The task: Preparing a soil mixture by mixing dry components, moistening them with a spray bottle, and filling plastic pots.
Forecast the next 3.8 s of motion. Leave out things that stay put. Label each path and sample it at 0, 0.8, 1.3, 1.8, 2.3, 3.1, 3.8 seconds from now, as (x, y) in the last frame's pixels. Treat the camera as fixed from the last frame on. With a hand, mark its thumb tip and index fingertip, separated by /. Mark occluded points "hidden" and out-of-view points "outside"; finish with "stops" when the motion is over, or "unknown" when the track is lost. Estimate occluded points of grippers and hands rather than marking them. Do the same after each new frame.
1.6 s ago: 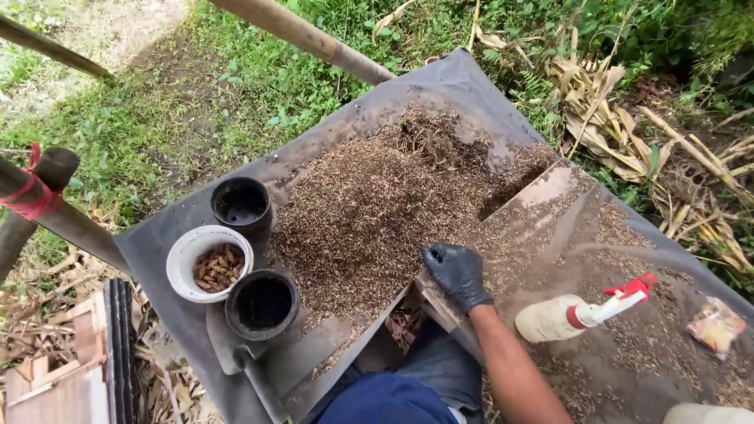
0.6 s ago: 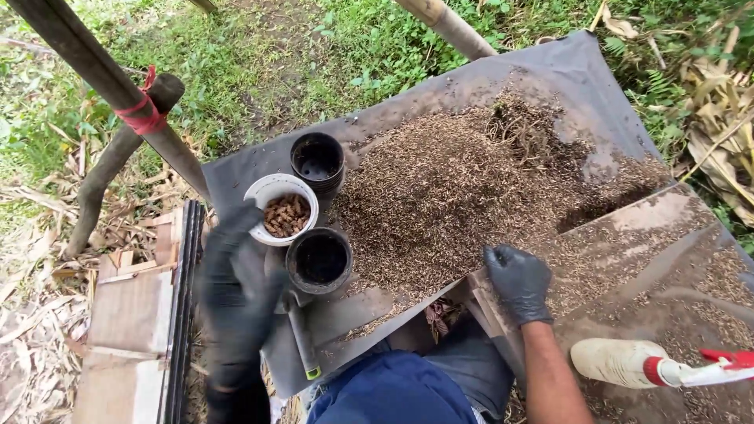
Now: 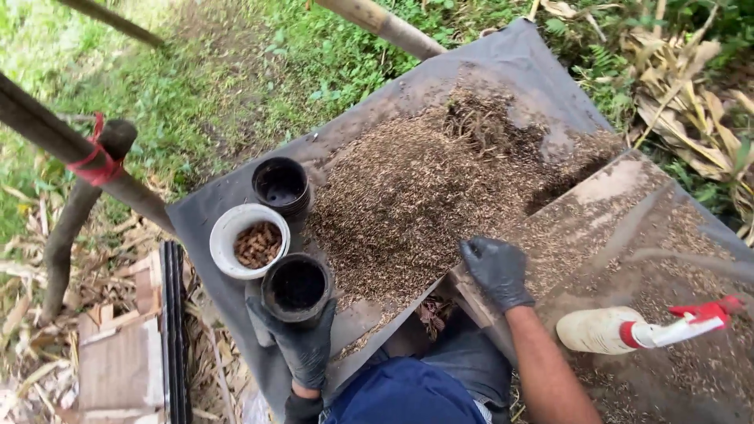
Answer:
ribbed spray bottle with red collar: (615, 331) (615, 331) (615, 331) (520, 295) (519, 293) (509, 295) (512, 297)
left hand: (335, 304)/(249, 304) (348, 278)/(308, 256) (293, 289)/(297, 266) (300, 289)/(306, 265) (324, 305)/(273, 288) (446, 264)/(458, 250) (484, 231)/(494, 214)
right hand: (460, 244)/(467, 258) (523, 330)/(539, 319) (661, 314)/outside (520, 258)/(524, 225) (511, 248)/(508, 221) (486, 273)/(478, 236) (499, 270)/(498, 220)

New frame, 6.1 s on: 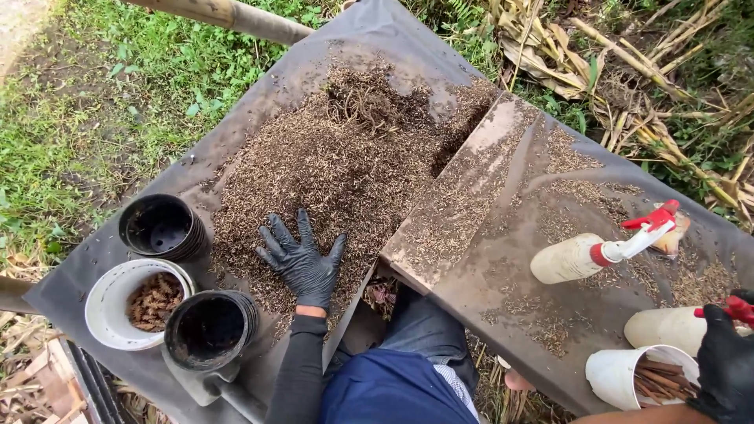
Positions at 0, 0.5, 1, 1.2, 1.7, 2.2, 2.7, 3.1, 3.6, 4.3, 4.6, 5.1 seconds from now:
smooth spray bottle with red trigger: (683, 329) (673, 286) (649, 188) (473, 242) (458, 250) (440, 249) (448, 272) (447, 274) (451, 266) (464, 263) (467, 264) (474, 261)
left hand: (344, 237)/(300, 208) (344, 237)/(301, 208) (341, 238)/(298, 209) (341, 238)/(297, 212) (341, 238)/(298, 209) (343, 238)/(298, 210) (338, 241)/(275, 226) (305, 260)/(255, 240) (303, 259)/(253, 241) (302, 255)/(260, 237) stops

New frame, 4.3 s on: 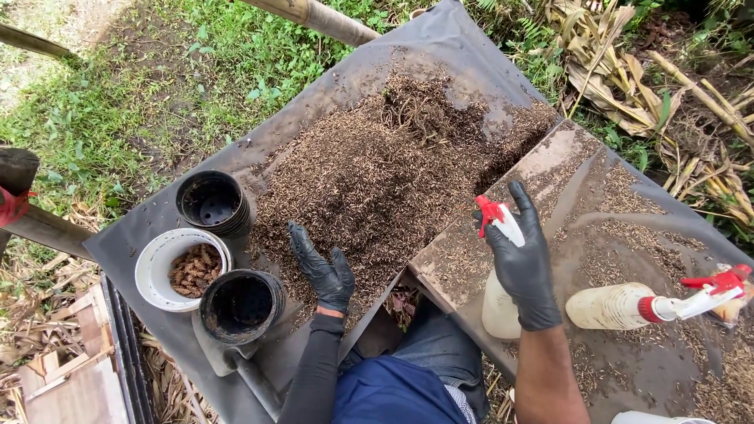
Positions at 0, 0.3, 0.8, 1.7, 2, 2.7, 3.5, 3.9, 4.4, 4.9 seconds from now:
smooth spray bottle with red trigger: (502, 289) (504, 290) (511, 289) (489, 295) (484, 296) (496, 294) (503, 294) (496, 300) (487, 299) (487, 298)
left hand: (336, 249)/(300, 225) (336, 248)/(302, 224) (339, 247)/(305, 224) (334, 259)/(292, 230) (334, 270)/(281, 237) (335, 256)/(288, 234) stops
right hand: (497, 223)/(524, 181) (501, 225)/(530, 184) (502, 231)/(530, 187) (428, 278)/(429, 229) (414, 280)/(413, 234) (470, 238)/(491, 197) (502, 226)/(522, 193) (467, 258)/(481, 212) (451, 256)/(461, 208) (455, 252)/(465, 204)

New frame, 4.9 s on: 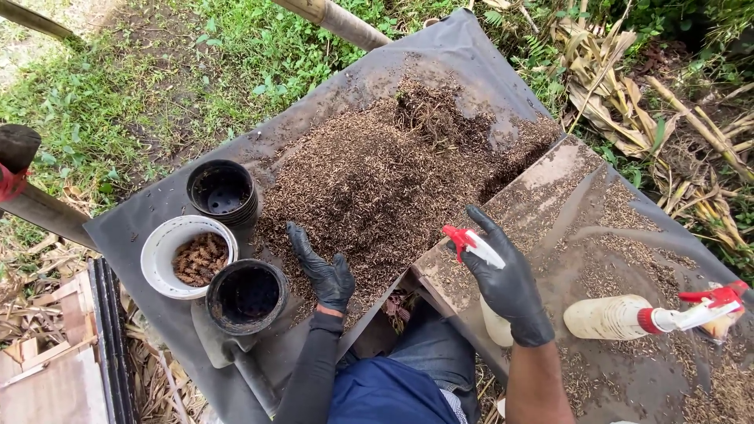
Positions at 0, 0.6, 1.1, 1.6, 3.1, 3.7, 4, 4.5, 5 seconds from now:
smooth spray bottle with red trigger: (495, 300) (512, 297) (517, 298) (516, 296) (509, 301) (503, 301) (500, 303) (499, 301) (505, 297)
right hand: (465, 254)/(477, 207) (506, 235)/(531, 193) (516, 234)/(537, 199) (519, 233)/(546, 198) (494, 243)/(509, 208) (472, 253)/(481, 220) (463, 264)/(469, 232) (470, 247)/(478, 220) (489, 234)/(503, 202)

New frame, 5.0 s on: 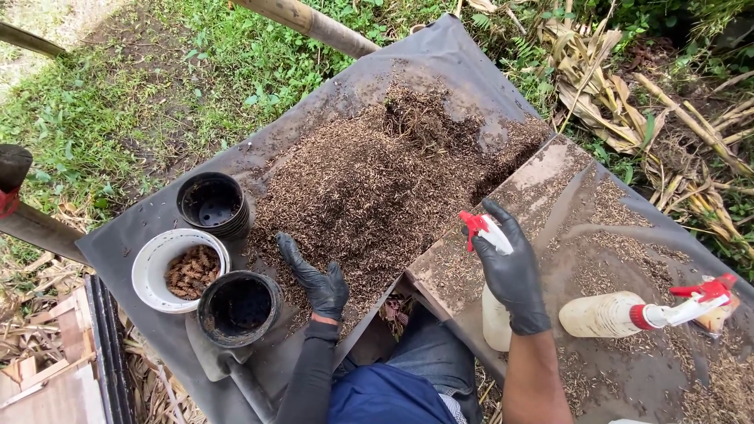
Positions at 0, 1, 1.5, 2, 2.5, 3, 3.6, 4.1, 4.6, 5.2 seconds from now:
smooth spray bottle with red trigger: (497, 298) (514, 303) stops
right hand: (479, 236)/(492, 203) (490, 269)/(521, 199) (497, 251)/(526, 202) (510, 243)/(544, 199) (513, 243)/(553, 203) (505, 243)/(538, 201) (507, 246)/(537, 205) (500, 248)/(517, 215) (504, 244)/(528, 203) (509, 246)/(546, 203)

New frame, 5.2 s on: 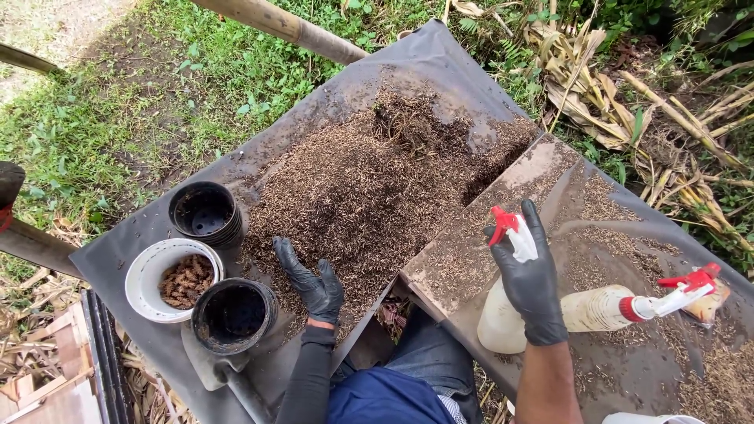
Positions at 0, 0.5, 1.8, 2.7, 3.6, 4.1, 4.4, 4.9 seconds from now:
smooth spray bottle with red trigger: (503, 302) (502, 303) (490, 304) (508, 304) (489, 343) (449, 354) (451, 356) (467, 364)
left hand: (323, 261)/(286, 238) (322, 261)/(285, 238) (320, 265)/(275, 245) (321, 261)/(280, 240) (314, 263)/(279, 245) stops
right hand: (498, 245)/(532, 200) (485, 253)/(509, 206) (466, 265)/(480, 215) (492, 262)/(531, 206) (484, 310)/(507, 245) (442, 311)/(466, 258) (443, 308)/(462, 269) (455, 307)/(483, 270)

